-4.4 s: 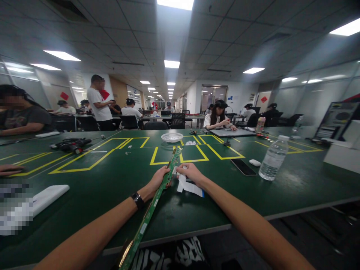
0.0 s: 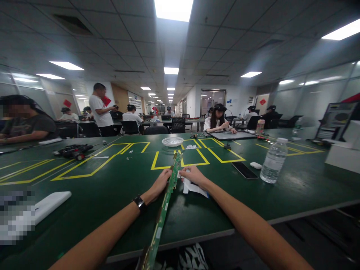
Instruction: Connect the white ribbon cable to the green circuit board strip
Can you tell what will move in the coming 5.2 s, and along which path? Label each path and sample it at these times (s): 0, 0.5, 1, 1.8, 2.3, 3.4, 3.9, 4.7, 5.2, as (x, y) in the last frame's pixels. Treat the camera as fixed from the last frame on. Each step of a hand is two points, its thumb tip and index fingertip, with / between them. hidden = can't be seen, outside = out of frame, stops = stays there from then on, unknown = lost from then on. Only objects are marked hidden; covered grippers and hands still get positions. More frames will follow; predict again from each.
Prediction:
green circuit board strip: (167, 200) (185, 176) (187, 170) (186, 170) (185, 167) (188, 191) (175, 188) (161, 187) (159, 192)
white ribbon cable: (192, 187) (210, 180) (207, 178) (207, 178) (207, 178) (207, 178) (207, 178) (183, 179) (189, 183)
left hand: (171, 170)/(173, 171) (163, 170)/(164, 167) (163, 170)/(165, 167) (168, 176)/(170, 172) (170, 179)/(173, 176) (174, 176)/(175, 180) (169, 170)/(170, 171) (166, 174)/(165, 171) (167, 171)/(167, 172)
right hand: (180, 172)/(182, 175) (206, 168)/(205, 165) (204, 169)/(201, 162) (204, 169)/(199, 166) (204, 169)/(199, 162) (180, 177)/(183, 171) (167, 181)/(168, 172) (182, 171)/(186, 169) (184, 173)/(186, 169)

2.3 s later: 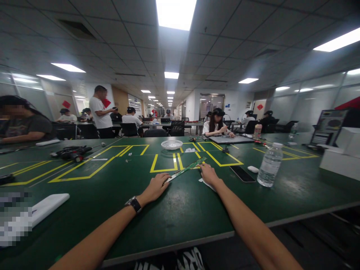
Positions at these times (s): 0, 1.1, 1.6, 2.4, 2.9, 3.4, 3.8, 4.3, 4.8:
green circuit board strip: (184, 170) (187, 195) (174, 191) (161, 190) (158, 195) (157, 207) (158, 208) stops
white ribbon cable: (205, 182) (205, 182) (205, 182) (182, 182) (188, 187) (185, 191) stops
left hand: (169, 182)/(173, 179) (174, 178)/(174, 183) (168, 173)/(169, 174) (165, 177)/(165, 174) (167, 174)/(166, 175) stops
right hand: (203, 172)/(198, 165) (179, 180)/(182, 174) (166, 184)/(168, 175) (182, 174)/(185, 172) (183, 176)/(185, 172) (174, 179)/(176, 180) (173, 181)/(175, 182) stops

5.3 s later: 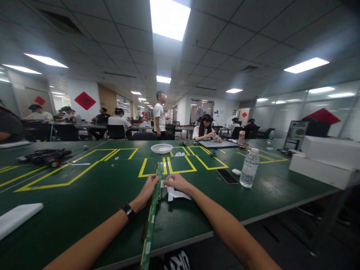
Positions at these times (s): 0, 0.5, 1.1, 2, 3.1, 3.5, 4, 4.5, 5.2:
green circuit board strip: (154, 207) (170, 179) (171, 178) (171, 178) (171, 167) (170, 167) (170, 167) (169, 168) (151, 202)
white ribbon cable: (177, 194) (192, 184) (191, 185) (191, 185) (191, 185) (191, 185) (191, 185) (191, 185) (187, 185)
left hand: (158, 176)/(158, 176) (151, 175)/(151, 172) (156, 179)/(156, 175) (156, 181)/(157, 175) (159, 186)/(163, 180) (160, 186)/(164, 181) (161, 185)/(163, 180) (161, 185)/(163, 183) (160, 189)/(163, 184)
right hand: (164, 183)/(166, 184) (192, 174)/(193, 171) (191, 175)/(188, 170) (191, 174)/(188, 173) (189, 175)/(187, 172) (190, 175)/(188, 172) (190, 175)/(188, 172) (189, 175)/(188, 172) (185, 177)/(188, 175)

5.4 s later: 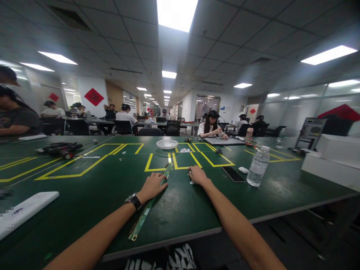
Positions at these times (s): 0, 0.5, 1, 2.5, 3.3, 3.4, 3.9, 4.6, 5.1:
green circuit board strip: (154, 197) (156, 191) (158, 201) (158, 204) (157, 205) (157, 205) (165, 198) (180, 180) (177, 174)
white ribbon cable: (192, 182) (188, 188) (182, 189) (183, 192) (183, 197) (184, 198) (188, 186) (202, 181) (200, 181)
left hand: (167, 184)/(168, 180) (166, 179)/(167, 168) (168, 173)/(168, 172) (168, 173)/(168, 171) (168, 176)/(169, 171) (168, 176)/(169, 171) (162, 169)/(162, 165) (158, 170)/(159, 167) (152, 167)/(153, 164)
right hand: (190, 174)/(189, 171) (179, 176)/(178, 170) (171, 176)/(171, 175) (169, 179)/(170, 180) (169, 182)/(172, 183) (169, 182)/(172, 184) (178, 173)/(179, 178) (198, 171)/(197, 170) (199, 171)/(197, 168)

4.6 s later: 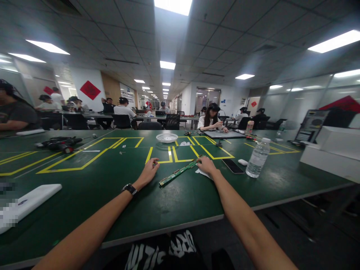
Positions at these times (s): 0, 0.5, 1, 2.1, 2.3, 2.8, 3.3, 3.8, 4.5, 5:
green circuit board strip: (180, 172) (177, 166) (177, 165) (178, 162) (173, 166) (172, 170) (169, 175) (165, 189) (154, 190) (154, 192)
white ribbon cable: (202, 173) (200, 172) (200, 172) (200, 172) (200, 172) (200, 172) (200, 172) (193, 175) (184, 179) (182, 178)
left hand: (159, 163)/(159, 160) (152, 160)/(153, 157) (153, 160)/(154, 158) (165, 169)/(168, 171) (165, 169)/(169, 168) (168, 175)/(171, 175) (171, 177)/(175, 173) (170, 175)/(171, 167) (175, 180)/(176, 169) (168, 175)/(170, 164)
right hand: (198, 164)/(197, 162) (199, 163)/(198, 161) (198, 163)/(198, 162) (199, 163)/(200, 158) (198, 162)/(199, 158) (215, 161)/(222, 158) (198, 163)/(203, 162) (187, 168)/(188, 163) (178, 169)/(175, 164) (174, 167)/(173, 165)

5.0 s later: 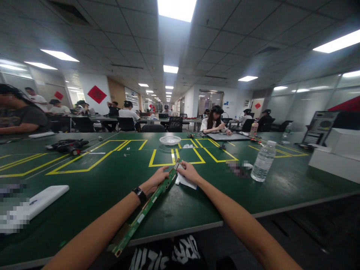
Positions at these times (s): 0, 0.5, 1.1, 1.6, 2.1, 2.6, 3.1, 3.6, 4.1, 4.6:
green circuit board strip: (157, 195) (159, 194) (157, 197) (156, 198) (157, 199) (157, 200) (166, 184) (178, 170) stops
white ribbon cable: (186, 181) (184, 184) (184, 185) (184, 184) (185, 186) (185, 187) (190, 178) (197, 178) stops
left hand: (171, 178)/(174, 167) (171, 174)/(175, 171) (170, 166)/(169, 167) (171, 166)/(170, 167) (170, 168)/(171, 168) (171, 170)/(172, 169) (165, 163)/(166, 162) (160, 165)/(161, 162) (166, 169)/(168, 165) (167, 173)/(169, 169)
right hand: (177, 170)/(177, 167) (173, 173)/(173, 170) (172, 170)/(173, 173) (172, 170)/(173, 174) (172, 172)/(174, 177) (171, 173)/(174, 179) (181, 165)/(182, 171) (199, 164)/(198, 164) (194, 168)/(193, 165) (195, 168)/(192, 165)

